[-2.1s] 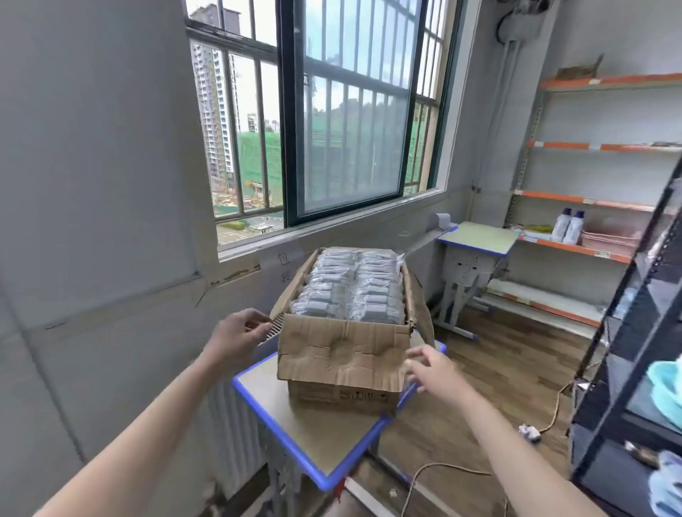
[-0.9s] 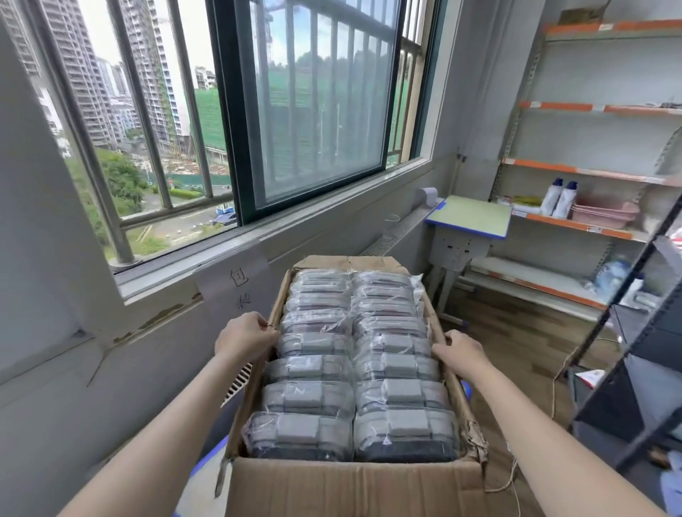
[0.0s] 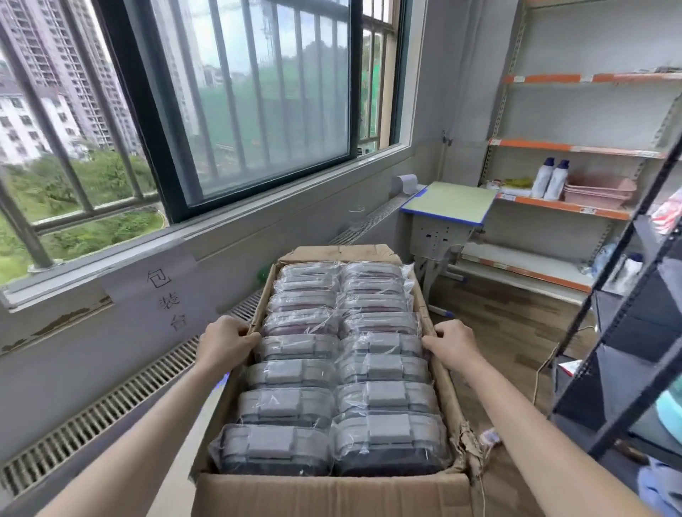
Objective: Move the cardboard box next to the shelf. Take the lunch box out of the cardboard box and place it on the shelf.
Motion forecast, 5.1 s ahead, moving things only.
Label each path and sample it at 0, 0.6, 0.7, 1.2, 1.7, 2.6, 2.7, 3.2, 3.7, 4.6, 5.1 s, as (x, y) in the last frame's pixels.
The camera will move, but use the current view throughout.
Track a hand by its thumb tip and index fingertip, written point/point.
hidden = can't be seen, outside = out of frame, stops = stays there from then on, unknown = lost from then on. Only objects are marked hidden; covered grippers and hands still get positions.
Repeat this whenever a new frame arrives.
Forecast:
open cardboard box: (339, 386) (448, 303) (458, 288) (500, 242) (509, 210) (522, 171) (518, 170) (495, 163) (490, 160) stops
wrapped blue-grey lunch box: (298, 346) (298, 346) (298, 346) (298, 346) (298, 346) (298, 346) (298, 346) (298, 346) (298, 346) (298, 346) (478, 149)
wrapped blue-grey lunch box: (384, 343) (384, 343) (384, 343) (384, 343) (384, 343) (384, 343) (384, 343) (384, 343) (384, 343) (384, 343) (485, 148)
left hand: (251, 339)/(246, 351) (390, 260)/(385, 263) (403, 247)/(398, 249) (453, 211)/(451, 212) (469, 188)/(468, 185) (490, 160)/(491, 156) (487, 160)/(488, 157) (470, 154)/(472, 154) (475, 150)/(467, 155) (475, 146)/(473, 146) (480, 150)/(477, 150)
right hand: (425, 341)/(433, 351) (529, 284)/(542, 285) (537, 273)/(551, 271) (561, 231)/(570, 228) (559, 199)/(563, 198) (555, 160)/(560, 158) (548, 159)/(554, 157) (515, 153)/(518, 154) (494, 149)/(497, 151) (492, 142)/(489, 145) (484, 147)/(481, 148)

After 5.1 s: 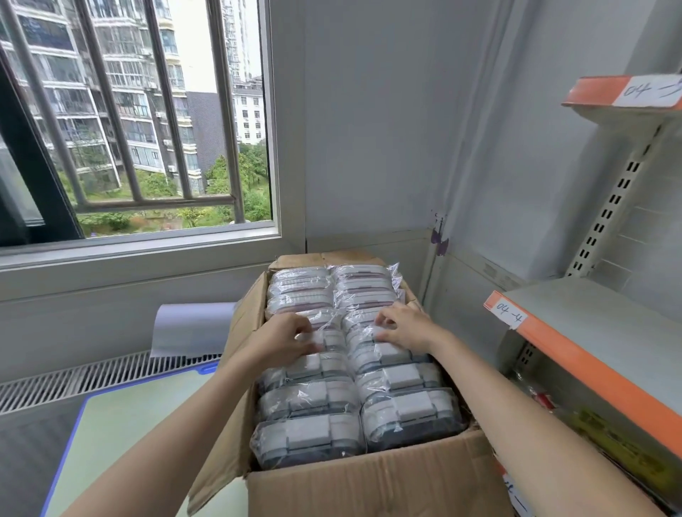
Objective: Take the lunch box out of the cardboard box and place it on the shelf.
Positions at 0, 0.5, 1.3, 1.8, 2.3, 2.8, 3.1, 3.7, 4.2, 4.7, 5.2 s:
wrapped blue-grey lunch box: (314, 341) (308, 324) (307, 296) (361, 304) (540, 347) (669, 358) outside outside outside stops
wrapped blue-grey lunch box: (382, 337) (372, 317) (363, 295) (449, 318) outside outside outside outside outside outside outside
left hand: (324, 345)/(303, 343) (310, 286)/(286, 304) (317, 285)/(295, 286) (367, 287)/(355, 295) (549, 325)/(539, 346) outside/(649, 349) outside outside outside outside outside
right hand: (370, 334)/(374, 327) (388, 302)/(390, 309) (375, 282)/(383, 274) (439, 277)/(428, 292) outside/(657, 357) outside outside outside outside outside outside

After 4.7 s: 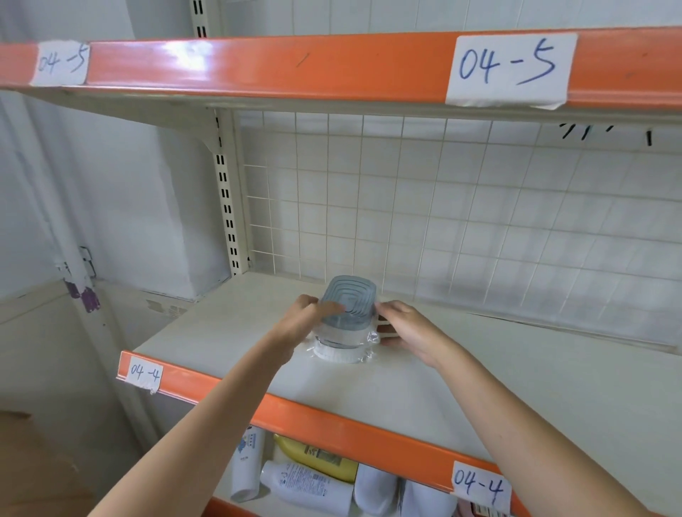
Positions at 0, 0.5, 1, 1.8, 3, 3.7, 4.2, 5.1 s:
wrapped blue-grey lunch box: (348, 307) (341, 304) (332, 321) stops
wrapped blue-grey lunch box: outside outside outside outside outside outside outside (109, 499)
left hand: (349, 309)/(329, 307) (331, 339)/(325, 317) (299, 337)/(293, 319) outside outside outside outside outside
right hand: (372, 300)/(369, 312) (367, 291)/(361, 303) (384, 318)/(382, 315) (218, 469)/(205, 485) outside outside outside (76, 459)/(84, 472)

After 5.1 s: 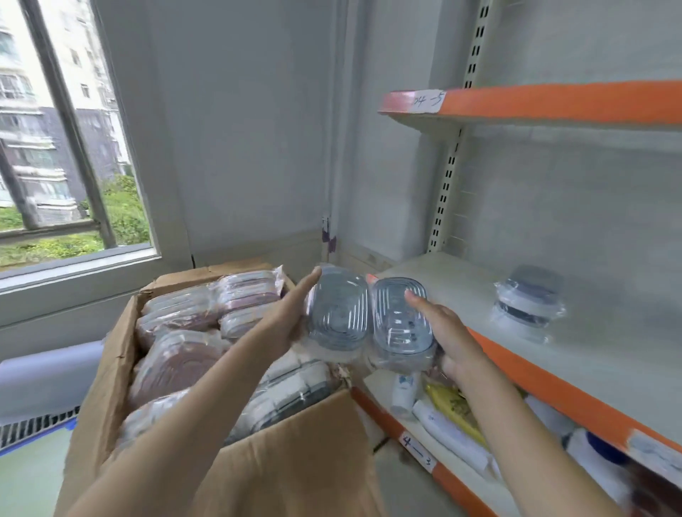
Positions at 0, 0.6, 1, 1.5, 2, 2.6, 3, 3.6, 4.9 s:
wrapped blue-grey lunch box: (338, 312) (532, 296) (542, 263) (536, 278) stops
wrapped blue-grey lunch box: (402, 322) (622, 332) (653, 312) (607, 261) (546, 239) (547, 247) stops
wrapped blue-grey lunch box: (149, 418) hidden hidden hidden hidden hidden hidden hidden (196, 393)
wrapped blue-grey lunch box: (282, 370) hidden hidden hidden hidden hidden hidden hidden (265, 372)
left hand: (326, 272)/(337, 292) (520, 286)/(511, 297) (538, 245)/(513, 254) (537, 224)/(525, 231) (537, 226)/(515, 220) (547, 239)/(518, 238) (512, 272)/(506, 271) (459, 363)/(459, 365) (202, 380)/(175, 391)
right hand: (400, 293)/(391, 306) (639, 326)/(644, 320) (673, 300)/(656, 298) (629, 245)/(615, 246) (602, 227)/(597, 244) (595, 243)/(590, 249) (634, 317)/(625, 318) (593, 385)/(573, 382) (255, 369)/(277, 362)

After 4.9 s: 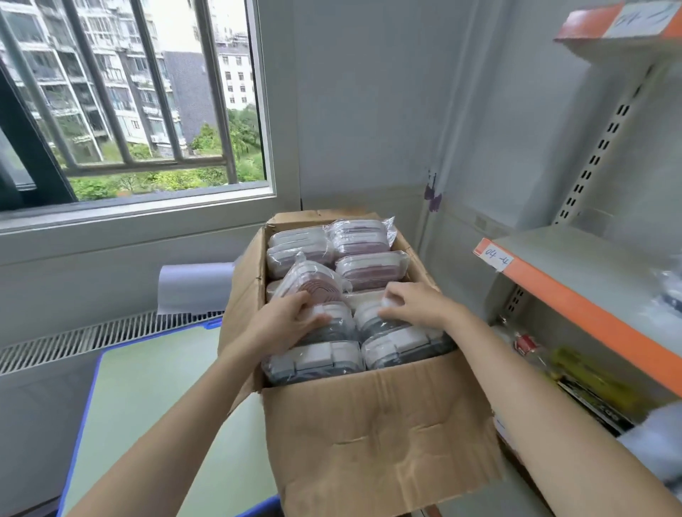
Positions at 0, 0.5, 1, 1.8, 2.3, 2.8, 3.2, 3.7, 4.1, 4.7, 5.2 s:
wrapped blue-grey lunch box: (323, 322) (354, 263) (659, 367) outside outside stops
wrapped blue-grey lunch box: (384, 317) (449, 268) outside outside outside outside outside outside stops
wrapped blue-grey lunch box: (314, 361) (314, 361) (314, 361) (314, 361) (314, 361) (314, 361) (314, 361) (314, 361) (314, 361) (314, 361) (333, 355)
left hand: (332, 312)/(307, 316) (341, 210)/(348, 237) (634, 313)/(637, 334) outside outside outside outside outside outside (476, 373)/(476, 373) (344, 368)/(334, 336)
right hand: (375, 312)/(396, 310) (474, 217)/(463, 238) outside outside outside outside outside outside outside (650, 416)/(637, 411) (394, 342)/(395, 313)

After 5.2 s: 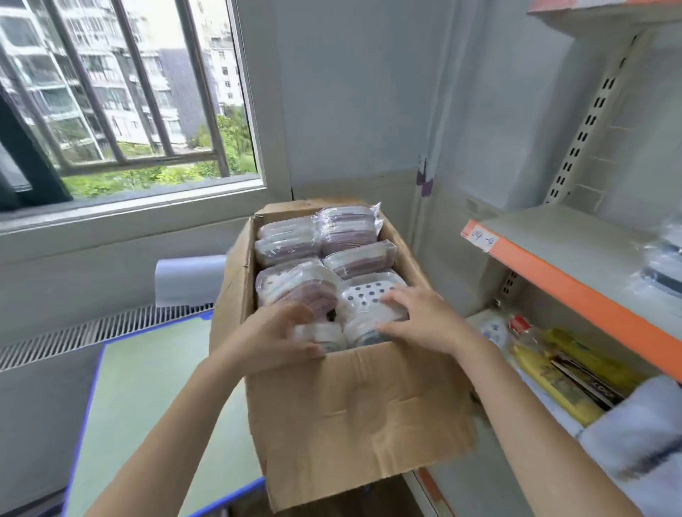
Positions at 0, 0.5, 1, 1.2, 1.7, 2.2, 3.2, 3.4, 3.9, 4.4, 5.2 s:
wrapped blue-grey lunch box: (314, 336) (325, 287) (585, 362) outside outside outside outside outside outside outside hidden
wrapped blue-grey lunch box: (375, 323) (417, 283) outside outside outside outside outside outside outside outside hidden
left hand: (324, 348)/(316, 318) (318, 249)/(299, 270) (548, 302)/(579, 327) outside outside outside outside outside outside outside (333, 366)/(332, 368)
right hand: (373, 321)/(376, 295) (435, 254)/(439, 267) outside outside outside outside outside outside outside outside (500, 378)/(484, 381)

